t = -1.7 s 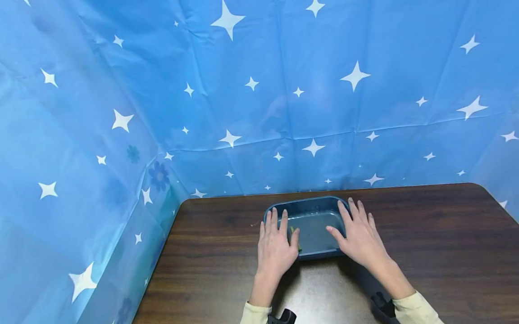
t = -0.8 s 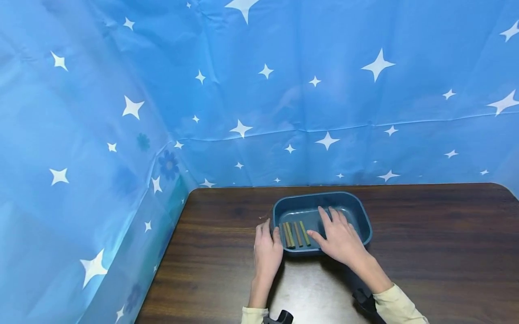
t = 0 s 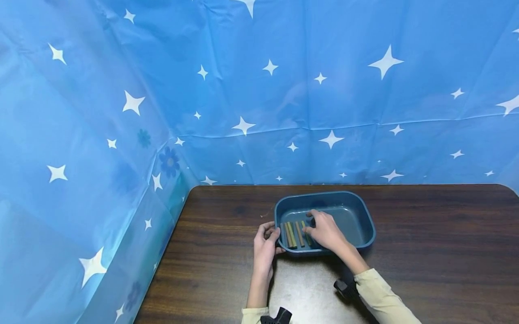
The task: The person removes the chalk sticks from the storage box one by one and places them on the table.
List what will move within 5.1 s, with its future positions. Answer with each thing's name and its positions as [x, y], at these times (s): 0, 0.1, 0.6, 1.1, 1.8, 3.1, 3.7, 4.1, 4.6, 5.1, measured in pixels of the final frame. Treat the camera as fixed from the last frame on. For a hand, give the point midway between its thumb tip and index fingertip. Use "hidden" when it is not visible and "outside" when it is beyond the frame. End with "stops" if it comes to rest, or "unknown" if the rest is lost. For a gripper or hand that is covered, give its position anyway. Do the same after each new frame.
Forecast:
yellow-green chalk stick: [306, 231] [306, 231] [306, 232] [305, 232] [316, 223] [388, 217] [399, 230] [404, 236] stops
right hand: [296, 218] [295, 217] [294, 220] [293, 223] [305, 210] [370, 203] [384, 217] [388, 222] [387, 222] [389, 212]

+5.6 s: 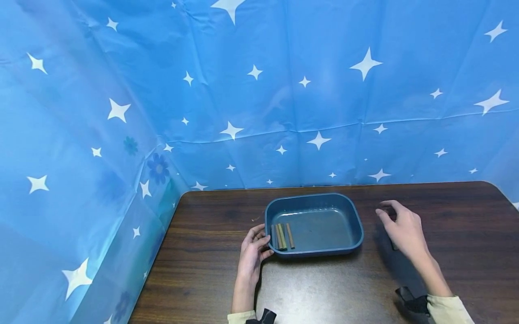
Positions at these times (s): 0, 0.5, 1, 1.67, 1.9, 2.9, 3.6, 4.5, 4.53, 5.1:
yellow-green chalk stick: [282, 236] [282, 236] [282, 236] [282, 236] [282, 236] [282, 236] [280, 235] [281, 233] [281, 232] [297, 223]
right hand: [365, 204] [348, 203] [324, 206] [302, 211] [292, 210] [273, 224] [273, 224] [271, 223] [272, 222] [286, 212]

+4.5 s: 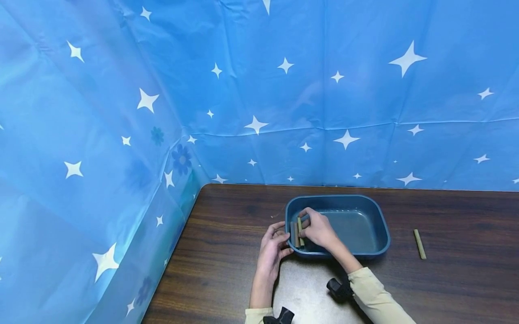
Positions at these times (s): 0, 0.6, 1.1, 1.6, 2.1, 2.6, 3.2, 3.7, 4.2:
yellow-green chalk stick: [300, 231] [318, 223] [341, 215] [371, 213] [397, 216] [417, 224] [429, 237] [426, 244] [427, 245]
right hand: [291, 221] [306, 212] [328, 204] [356, 201] [381, 204] [400, 211] [412, 224] [409, 230] [410, 229]

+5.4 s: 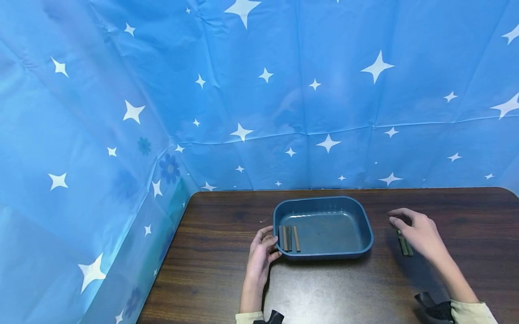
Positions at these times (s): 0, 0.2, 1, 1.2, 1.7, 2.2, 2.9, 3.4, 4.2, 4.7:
light brown chalk stick: [297, 238] [297, 238] [297, 238] [297, 238] [297, 238] [297, 238] [297, 238] [293, 237] [295, 233] [306, 227]
right hand: [375, 211] [367, 211] [323, 216] [314, 218] [300, 221] [294, 226] [289, 226] [285, 228] [286, 224] [296, 217]

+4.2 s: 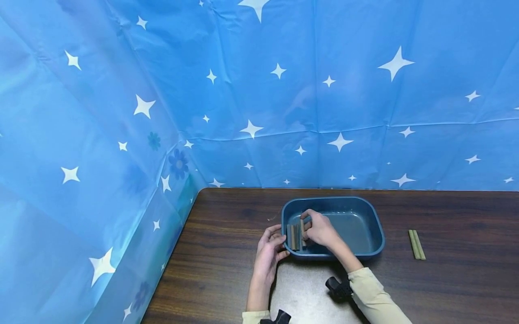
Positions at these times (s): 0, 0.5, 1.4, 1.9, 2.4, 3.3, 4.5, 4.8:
light brown chalk stick: [303, 233] [315, 227] [340, 222] [359, 220] [373, 218] [401, 224] [427, 241] [426, 243]
right hand: [294, 223] [305, 216] [327, 210] [345, 208] [359, 206] [387, 212] [411, 231] [411, 232]

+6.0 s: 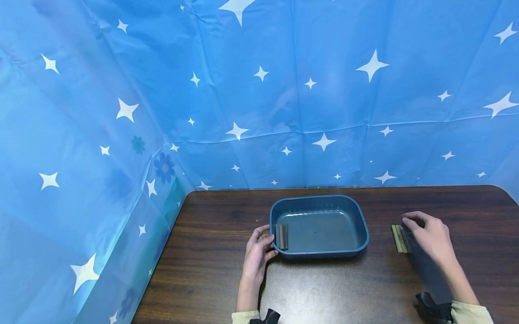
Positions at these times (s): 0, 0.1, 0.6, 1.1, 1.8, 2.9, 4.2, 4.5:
right hand: [388, 214] [384, 212] [359, 208] [335, 210] [303, 216] [274, 227] stops

